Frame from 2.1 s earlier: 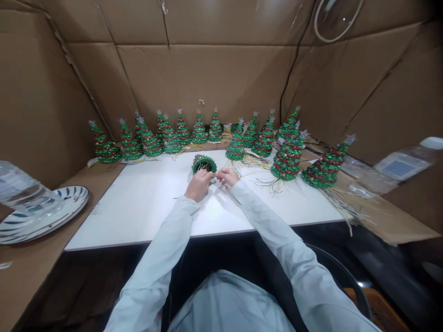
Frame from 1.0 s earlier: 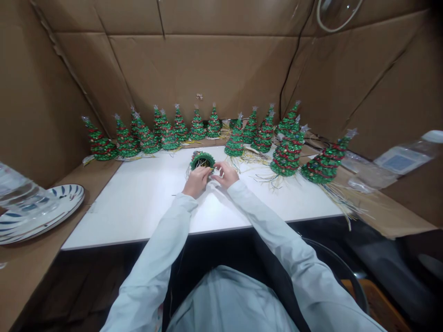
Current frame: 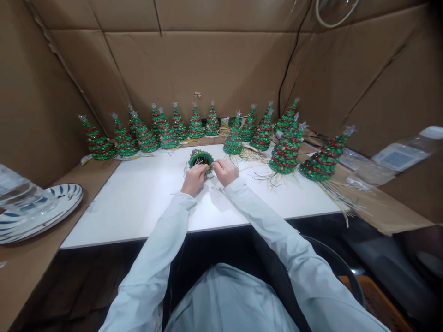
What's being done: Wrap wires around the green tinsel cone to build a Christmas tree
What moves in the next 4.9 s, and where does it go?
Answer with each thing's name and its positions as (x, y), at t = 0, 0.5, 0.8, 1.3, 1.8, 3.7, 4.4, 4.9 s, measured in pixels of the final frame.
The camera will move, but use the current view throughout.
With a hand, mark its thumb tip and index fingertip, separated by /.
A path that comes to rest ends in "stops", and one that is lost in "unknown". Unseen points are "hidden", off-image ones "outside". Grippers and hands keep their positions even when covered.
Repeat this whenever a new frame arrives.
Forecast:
green tinsel Christmas tree with star: (201, 161) (201, 162) (201, 161) (200, 161) (200, 162) (199, 162) (200, 148) (183, 117)
left hand: (207, 169)/(211, 169) (207, 170)/(211, 170) (207, 170)/(211, 169) (208, 171)/(211, 171) (208, 171)/(211, 170) (191, 158)/(193, 161) (185, 140)/(189, 143) (163, 131)/(181, 143)
right hand: (213, 167)/(212, 167) (208, 165)/(212, 171) (210, 169)/(212, 167) (210, 166)/(214, 171) (210, 170)/(214, 169) (202, 148)/(203, 150) unknown

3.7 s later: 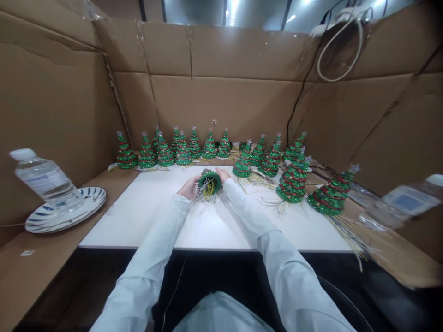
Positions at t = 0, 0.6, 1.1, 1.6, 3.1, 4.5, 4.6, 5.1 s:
green tinsel Christmas tree with star: (210, 181) (213, 168) (204, 143) (203, 162) (199, 152) stops
left hand: (204, 177)/(205, 179) (201, 160)/(204, 163) (187, 152)/(199, 164) (194, 168)/(197, 168) (194, 166)/(191, 164) (188, 159)/(188, 156) (183, 158)/(182, 154) (178, 157)/(176, 153)

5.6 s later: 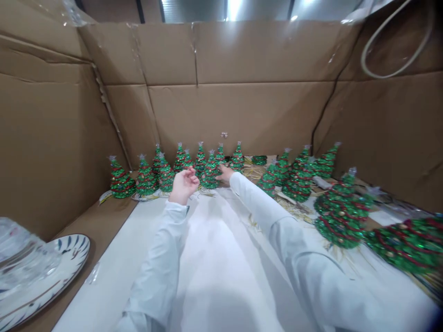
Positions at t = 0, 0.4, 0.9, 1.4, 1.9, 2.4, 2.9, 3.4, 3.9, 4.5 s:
green tinsel Christmas tree with loose wires: (269, 181) (269, 181) (267, 186) (273, 170) (288, 155) (298, 159) (301, 168) (297, 177) (308, 167) (283, 264)
left hand: (193, 174)/(191, 169) (216, 183)/(214, 177) (212, 171)/(209, 164) (202, 168)/(200, 159) (205, 175)/(203, 165) (187, 178)/(186, 167) (211, 189)/(208, 178) (182, 183)/(180, 173) (192, 177)/(189, 168) (198, 177)/(195, 165)

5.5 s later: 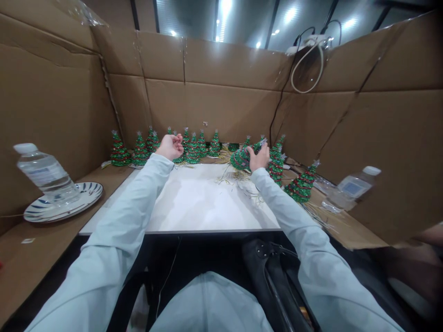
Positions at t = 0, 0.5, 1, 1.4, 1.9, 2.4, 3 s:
green tinsel Christmas tree with loose wires: (245, 156) (232, 151) (238, 178) (242, 182) (242, 177) (248, 158) (239, 166)
left hand: (179, 140)/(179, 135) (230, 166)/(223, 142) (247, 181)/(238, 173) (250, 185)/(242, 178) (214, 153)/(210, 150) (208, 155)/(206, 153) (193, 150)/(193, 150)
right hand: (249, 146)/(262, 142) (232, 139)/(240, 131) (236, 164)/(239, 157) (244, 168)/(245, 161) (241, 163)/(248, 159) (255, 141)/(264, 136) (245, 145)/(248, 139)

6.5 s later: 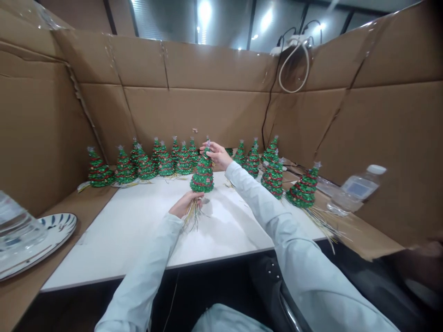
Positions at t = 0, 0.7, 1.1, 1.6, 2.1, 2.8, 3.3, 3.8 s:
green tinsel Christmas tree with loose wires: (204, 172) (202, 179) stops
right hand: (206, 154)/(205, 146) (205, 160)/(203, 155) (205, 163)/(202, 156) (204, 161)/(200, 157) (197, 162)/(198, 157) stops

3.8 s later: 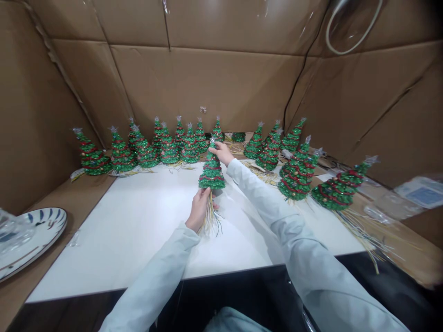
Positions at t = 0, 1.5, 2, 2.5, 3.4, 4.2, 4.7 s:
green tinsel Christmas tree with loose wires: (212, 170) (207, 170) (204, 168) (205, 172) (201, 173) stops
left hand: (212, 188)/(211, 192) (202, 181)/(199, 194) (199, 180)/(199, 190) (214, 188)/(209, 190) (209, 185)/(207, 190) stops

